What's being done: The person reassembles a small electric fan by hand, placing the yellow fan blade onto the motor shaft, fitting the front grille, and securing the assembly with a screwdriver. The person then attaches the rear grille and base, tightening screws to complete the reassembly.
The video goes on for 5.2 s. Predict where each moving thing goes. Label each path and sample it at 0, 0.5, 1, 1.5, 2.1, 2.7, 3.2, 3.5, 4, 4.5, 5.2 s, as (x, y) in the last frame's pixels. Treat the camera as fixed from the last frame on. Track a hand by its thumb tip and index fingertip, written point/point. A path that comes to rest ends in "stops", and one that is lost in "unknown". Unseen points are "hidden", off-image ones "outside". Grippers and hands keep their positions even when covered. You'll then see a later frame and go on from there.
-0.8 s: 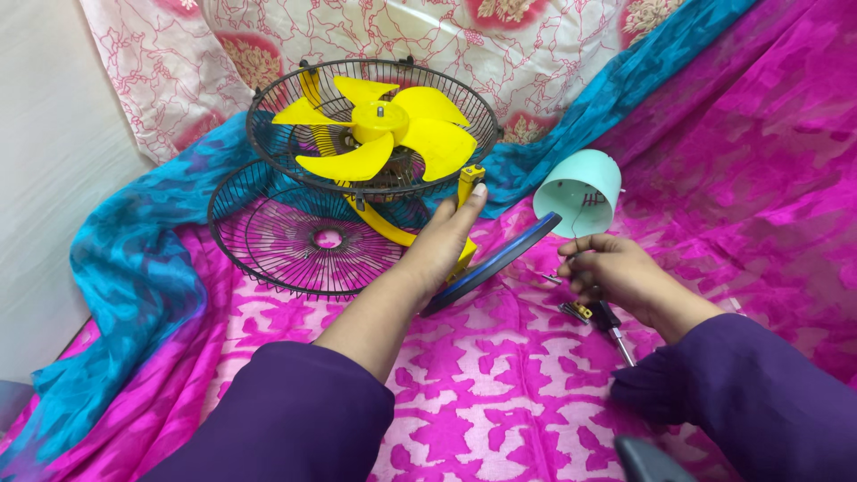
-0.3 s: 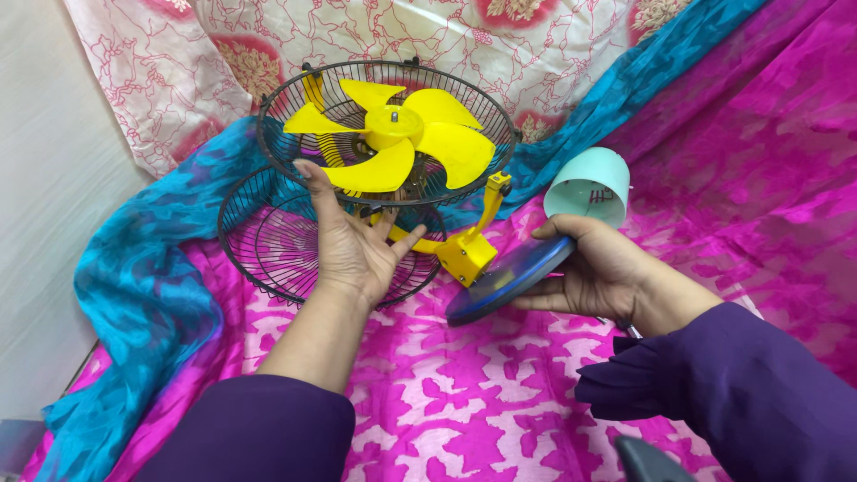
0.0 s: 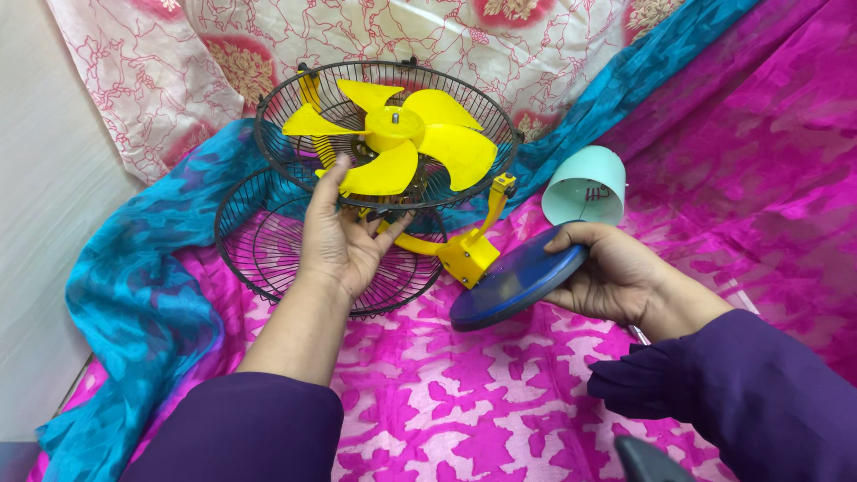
table fan with yellow blades and blue base: (406, 171) (437, 117) (475, 114) (486, 132) (511, 188) (512, 187) (514, 185) (507, 181) (506, 175) (503, 165) (505, 165)
small yellow plastic clamp: (599, 307) (599, 307) (599, 307) (599, 307) (599, 307) (599, 307) (599, 307) (599, 307) (599, 307) (599, 307) (614, 290)
left hand: (325, 163)/(358, 164) (375, 163)/(383, 129) (406, 173)/(398, 105) (403, 199)/(397, 128) (393, 220)/(399, 163) (399, 225)/(404, 178) (393, 214)/(407, 175) (466, 56)/outside outside outside outside
right hand: (550, 246)/(537, 249) (544, 260)/(527, 250) (516, 262)/(499, 250) (499, 270)/(515, 296) (560, 307)/(560, 309) (562, 315)/(566, 278) (647, 192)/(603, 199) (637, 182)/(589, 193) (630, 171)/(587, 183) (641, 244)/(636, 213) (608, 301)/(614, 294)

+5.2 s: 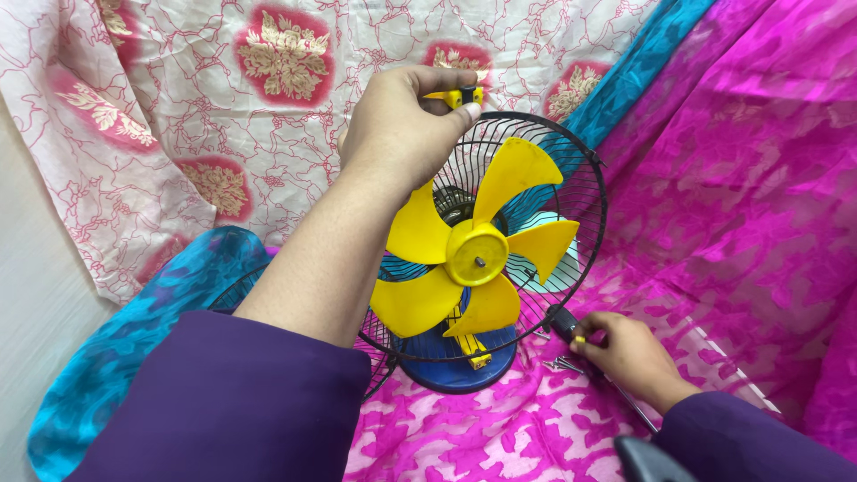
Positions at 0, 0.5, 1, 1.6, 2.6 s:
small yellow plastic clamp: (580, 340) (574, 151) (488, 109) (489, 92) (482, 96)
left hand: (478, 114)/(469, 84) (493, 107)/(486, 79) (474, 103)/(482, 78) (491, 99)/(489, 72) (488, 104)/(490, 73)
right hand: (578, 349)/(582, 342) (587, 162)/(586, 147) (501, 108)/(500, 103) (500, 101)/(505, 99) (504, 104)/(507, 100)

